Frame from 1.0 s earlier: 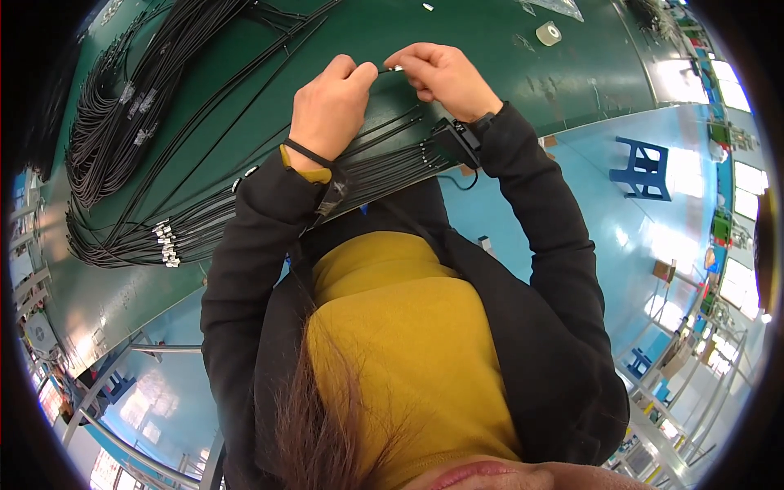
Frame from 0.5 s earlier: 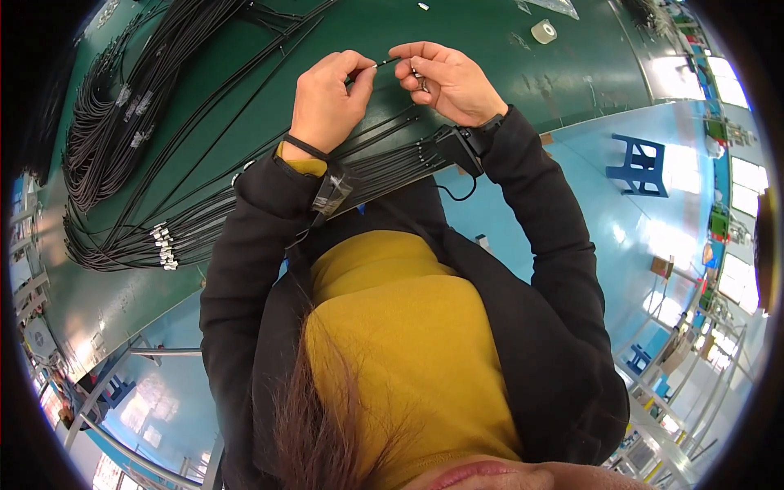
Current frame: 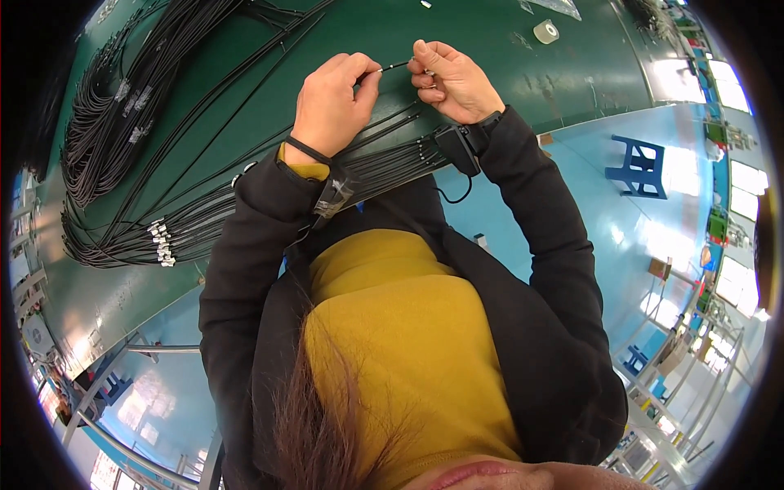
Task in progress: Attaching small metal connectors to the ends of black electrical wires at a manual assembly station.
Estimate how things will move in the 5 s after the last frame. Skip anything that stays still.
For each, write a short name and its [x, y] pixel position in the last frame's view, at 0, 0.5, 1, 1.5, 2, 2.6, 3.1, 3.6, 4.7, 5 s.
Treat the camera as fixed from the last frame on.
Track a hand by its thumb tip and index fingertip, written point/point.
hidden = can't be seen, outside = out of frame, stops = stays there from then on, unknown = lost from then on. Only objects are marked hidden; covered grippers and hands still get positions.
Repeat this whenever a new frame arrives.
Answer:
thin black wire: [394, 66] [252, 146] [395, 70] [282, 141] [363, 122] stops
thin black wire: [235, 114] [235, 114] [235, 114] [235, 114] [278, 54] [371, 78] [370, 85] [370, 84] [350, 70] [355, 64]
left hand: [376, 74]/[373, 70] [379, 77]/[379, 71] [363, 83]/[360, 80] [158, 218]/[156, 214] [271, 75]/[262, 72] [355, 86]/[355, 81] [359, 92]/[355, 90] [357, 92]/[352, 90] [348, 78]/[345, 72] [354, 75]/[351, 73]
right hand: [419, 44]/[418, 56] [394, 56]/[399, 69] [404, 57]/[413, 66] [411, 71]/[424, 76] [439, 50]/[427, 49] [396, 56]/[394, 50] [382, 62]/[384, 60] [387, 59]/[387, 57] [371, 47]/[373, 60] [379, 79]/[386, 81]

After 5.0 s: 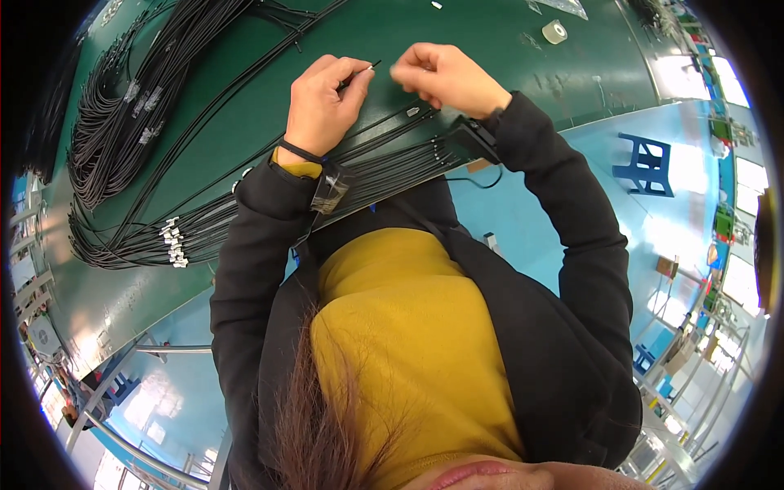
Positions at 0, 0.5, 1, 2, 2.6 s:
thin black wire: [375, 65] [380, 77] [382, 83] [360, 79] [273, 144]
small metal connector: [413, 111] [404, 94] [394, 75] [338, 89] hidden
left hand: [369, 76]/[366, 73] [372, 84]/[368, 84] [374, 92]/[371, 90] [331, 94]/[328, 90] [166, 212]/[165, 209]
right hand: [394, 80]/[400, 82] [409, 111]/[413, 101] [400, 66]/[393, 68] [406, 60]/[407, 64] [431, 80]/[434, 78]

